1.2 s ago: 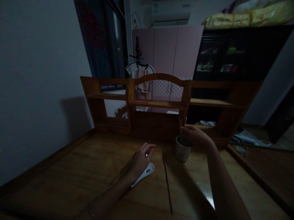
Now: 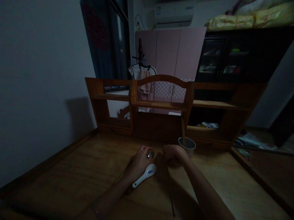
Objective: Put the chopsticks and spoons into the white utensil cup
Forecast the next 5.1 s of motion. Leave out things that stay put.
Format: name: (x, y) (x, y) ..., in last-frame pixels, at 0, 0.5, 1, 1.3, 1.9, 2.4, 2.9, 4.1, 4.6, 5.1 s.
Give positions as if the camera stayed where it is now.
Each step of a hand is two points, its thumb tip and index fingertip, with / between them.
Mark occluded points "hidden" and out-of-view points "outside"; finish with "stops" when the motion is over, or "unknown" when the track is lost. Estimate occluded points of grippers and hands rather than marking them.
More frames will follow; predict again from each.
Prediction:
light wooden chopstick: hidden (171, 180) (171, 166) (171, 154) (177, 148) (177, 148) (177, 150) (172, 146) (165, 154) (163, 155)
dark wooden chopstick: hidden hidden (147, 149) (148, 145) (158, 168) (165, 162) (161, 156) (153, 150) (158, 152) (160, 153)
left hand: (151, 153)/(153, 150) (148, 155)/(147, 150) (147, 155)/(145, 156) (150, 145)/(149, 145) (155, 161)/(161, 155) (153, 158)/(162, 152) (152, 158)/(162, 151) (155, 149)/(155, 151) (160, 155)/(161, 157) (161, 155)/(162, 163)

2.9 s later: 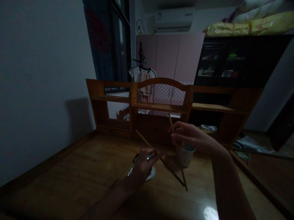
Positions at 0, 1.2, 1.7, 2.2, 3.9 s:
light wooden chopstick: (178, 152) (172, 148) (164, 157) (163, 158) (165, 155)
dark wooden chopstick: (160, 158) (153, 152) (158, 154) (159, 155) (141, 157)
left hand: (151, 160)/(162, 154) (155, 151)/(155, 153) (160, 157)/(161, 160) (160, 158)/(162, 165) (146, 155)/(145, 156)
right hand: (173, 136)/(171, 134) (172, 140)/(171, 138) (163, 148)/(165, 149) (162, 149)/(164, 150) (165, 145)/(166, 147)

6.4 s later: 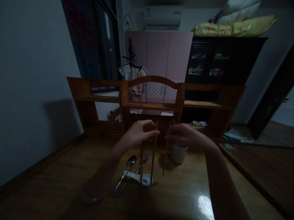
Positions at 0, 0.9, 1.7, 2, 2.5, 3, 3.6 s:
light wooden chopstick: (166, 150) (161, 157) (162, 157) (161, 157) (160, 157) (160, 152) (200, 125)
light wooden chopstick: (154, 153) (159, 157) (159, 157) (159, 157) (158, 157) (159, 152) (199, 124)
left hand: (161, 134)/(157, 132) (165, 140)/(163, 139) (167, 136)/(166, 135) (166, 136)/(166, 134) (163, 134)/(164, 130) (162, 133)/(162, 124) (160, 132)/(158, 131)
right hand: (166, 138)/(169, 141) (163, 146)/(164, 146) (163, 147)/(163, 148) (161, 147)/(161, 147) (160, 148)/(161, 149) (159, 145)/(158, 145) (200, 122)/(199, 123)

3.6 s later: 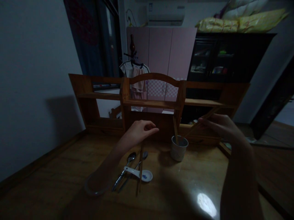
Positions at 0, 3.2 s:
light wooden chopstick: (200, 123) (183, 133)
light wooden chopstick: (199, 122) (182, 133)
left hand: (159, 129)/(157, 128) (144, 163)/(146, 153)

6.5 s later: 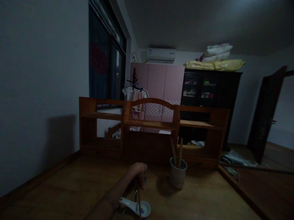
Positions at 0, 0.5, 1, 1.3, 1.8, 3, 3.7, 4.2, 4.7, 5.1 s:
dark wooden chopstick: (139, 199) (139, 199) (139, 199) hidden hidden (155, 163) (153, 163) (153, 162) (154, 161) (157, 159)
slim long metal spoon: (134, 197) (132, 183) (127, 179) (125, 179) (129, 183) (135, 177) stops
left hand: (140, 191)/(141, 180) (143, 166)/(144, 166) (138, 156)/(137, 158) (134, 158)/(132, 160) (131, 169)/(129, 168) (139, 169)/(138, 166) (161, 145)/(162, 141) (157, 145)/(158, 136) (157, 145)/(158, 141) (158, 144)/(158, 141)

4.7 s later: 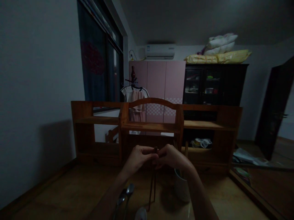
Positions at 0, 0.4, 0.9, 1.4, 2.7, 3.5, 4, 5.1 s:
dark wooden chopstick: (154, 178) (158, 175) (165, 173) (200, 160) (194, 161) stops
slim long metal spoon: (127, 202) (127, 202) (127, 202) (127, 202) (127, 202) (127, 202) hidden (165, 177)
left hand: (158, 156)/(159, 150) (159, 154)/(160, 149) (159, 154)/(160, 146) (154, 151)/(155, 154) (154, 156)/(155, 160) (138, 178)/(136, 175) unknown
right hand: (153, 162)/(154, 164) (154, 162)/(156, 163) (167, 153)/(167, 156) (208, 145)/(210, 149) (191, 157)/(195, 161) (206, 141)/(210, 149) (205, 137)/(205, 145) (165, 152)/(164, 153)

